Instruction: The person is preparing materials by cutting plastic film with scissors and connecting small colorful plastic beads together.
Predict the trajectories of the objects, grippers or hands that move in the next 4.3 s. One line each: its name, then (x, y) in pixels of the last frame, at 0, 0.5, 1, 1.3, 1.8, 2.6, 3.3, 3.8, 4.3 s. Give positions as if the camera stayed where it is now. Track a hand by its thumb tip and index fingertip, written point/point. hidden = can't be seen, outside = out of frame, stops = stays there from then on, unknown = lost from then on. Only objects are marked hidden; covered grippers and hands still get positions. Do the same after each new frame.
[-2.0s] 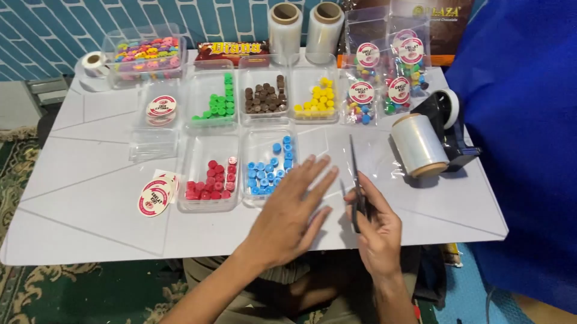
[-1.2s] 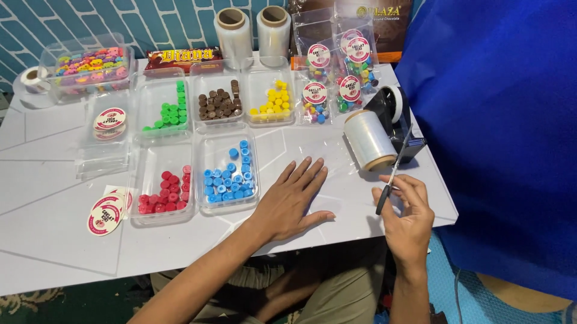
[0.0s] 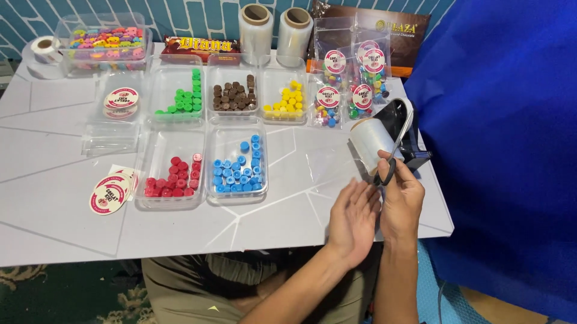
black-handled scissors: (393, 155) (400, 159) (398, 165) (391, 160) (404, 164) (415, 181) (413, 173) (419, 185) (354, 229)
left hand: (355, 175)/(366, 178) (322, 158)/(335, 156) (319, 153)/(305, 137) (323, 161)/(319, 143) (324, 175)/(317, 143) (319, 183)/(313, 148) (306, 179)/(303, 143) (302, 183)/(300, 146) (306, 184)/(302, 147)
right hand: (379, 161)/(381, 154) (385, 163)/(386, 157) (382, 169)/(385, 164) (377, 166)/(378, 159) (388, 165)/(392, 158) (415, 183)/(402, 173) (417, 170)/(404, 162) (409, 187)/(405, 174) (349, 252)/(340, 235)

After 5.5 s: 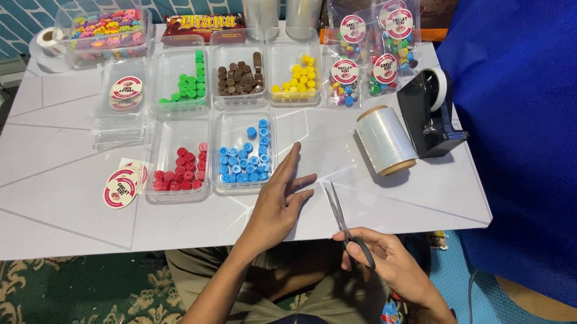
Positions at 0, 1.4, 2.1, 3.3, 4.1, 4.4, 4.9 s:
black-handled scissors: (346, 230) (347, 217) (342, 217) (342, 219) (338, 211) (336, 205) (333, 202)
right hand: (347, 245)/(332, 240) (347, 227)/(334, 230) (339, 230)/(331, 232) (340, 236)/(331, 232) (335, 223)/(325, 225) (331, 216)/(322, 221) (329, 212)/(320, 216)

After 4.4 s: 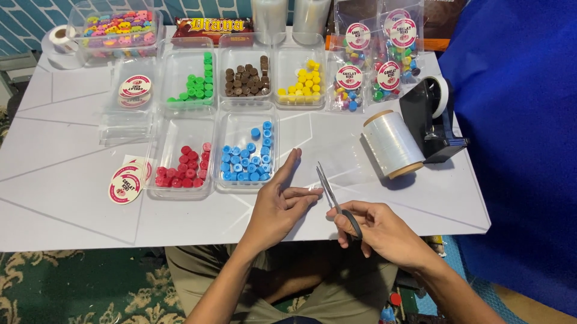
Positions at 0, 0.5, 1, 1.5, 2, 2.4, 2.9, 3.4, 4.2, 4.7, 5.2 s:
black-handled scissors: (337, 206) (335, 202) (335, 203) (334, 203) (333, 204) (336, 211) (324, 197) (320, 192) (321, 191) (323, 193) (359, 212)
left hand: (314, 200)/(295, 147) (315, 200)/(295, 148) (315, 200)/(295, 148) (315, 200)/(295, 149) (316, 202)/(294, 149) (313, 202)/(294, 150) (314, 203)/(294, 152) (311, 198)/(293, 152) (309, 199)/(294, 153) (309, 205)/(296, 155) (282, 215)/(278, 165)
right hand: (332, 216)/(323, 221) (331, 212)/(321, 217) (331, 213)/(322, 217) (331, 214)/(323, 217) (330, 215)/(323, 216) (333, 226)/(326, 226) (319, 201)/(320, 209) (317, 197)/(315, 207) (317, 196)/(316, 206) (319, 203)/(315, 199) (356, 236)/(351, 209)

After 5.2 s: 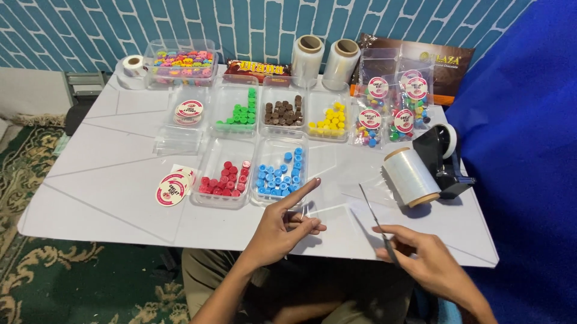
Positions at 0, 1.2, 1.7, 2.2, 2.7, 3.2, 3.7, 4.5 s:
black-handled scissors: (381, 230) (439, 234) (439, 234) (439, 234) (439, 234) (439, 234) (439, 234) (406, 243)
cut piece of clear film: (307, 209) (342, 233) (331, 229) (330, 221) (341, 226) (345, 227) (338, 230) (340, 234)
left hand: (318, 222)/(317, 179) (339, 245)/(352, 204) (339, 247)/(338, 196) (349, 251)/(341, 180) (344, 247)/(346, 200) (348, 248)/(354, 211) (343, 244)/(348, 206) (343, 240)/(345, 203)
right hand: (376, 254)/(371, 231) (410, 220)/(401, 193) (334, 222)/(329, 201) (332, 218)/(328, 216) (336, 207)/(330, 200) (341, 205)/(330, 204) (421, 231)/(414, 224) (431, 264)/(411, 244)

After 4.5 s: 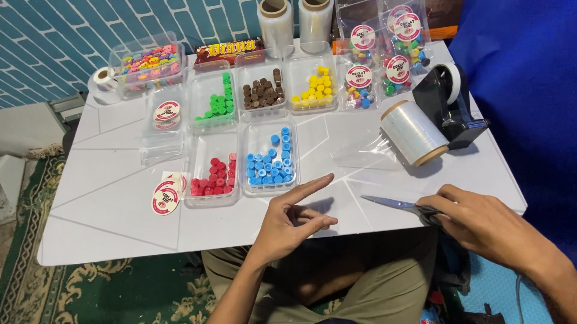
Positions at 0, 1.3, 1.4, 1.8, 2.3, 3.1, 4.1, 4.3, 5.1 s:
black-handled scissors: (410, 207) (365, 220) (363, 220) (365, 221) (364, 219) (464, 183) stops
cut piece of clear film: (328, 214) (329, 226) (330, 226) (330, 227) (326, 230) (334, 243) (330, 227) (324, 222) (296, 221)
cut piece of clear film: hidden hidden hidden hidden hidden (340, 188) (328, 181) (331, 175) (305, 124)
left hand: (332, 221)/(330, 180) (330, 232)/(333, 191) (329, 233)/(332, 192) (330, 233)/(335, 193) (326, 234)/(330, 191) (335, 244)/(338, 191) (335, 233)/(329, 181) (328, 226)/(317, 172) (302, 220)/(284, 169)
right hand: (443, 223)/(419, 206) (384, 248)/(368, 224) (383, 247)/(366, 224) (383, 244)/(365, 225) (382, 240)/(366, 223) (493, 192)/(472, 178) (334, 192)/(332, 173) (333, 187)/(333, 169) (312, 127)/(302, 118)

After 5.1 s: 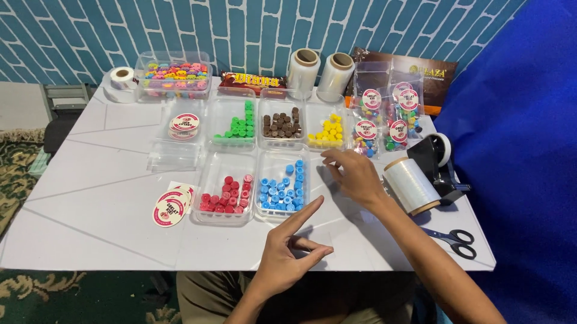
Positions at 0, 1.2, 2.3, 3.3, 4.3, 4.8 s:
roll of clear plastic film: (411, 185) (411, 185) (415, 185) (431, 182) (419, 185) (419, 185)
cut piece of clear film: (326, 251) (332, 250) (337, 249) (340, 246) (325, 247) (319, 244)
left hand: (331, 251)/(320, 199) (335, 249)/(322, 199) (338, 248)/(327, 200) (342, 247)/(329, 198) (331, 249)/(315, 198) (326, 246)/(312, 199)
right hand: (330, 166)/(323, 156) (341, 167)/(330, 156) (436, 208)/(439, 196) (413, 203)/(447, 187) (333, 232)/(321, 215) (345, 243)/(321, 250)

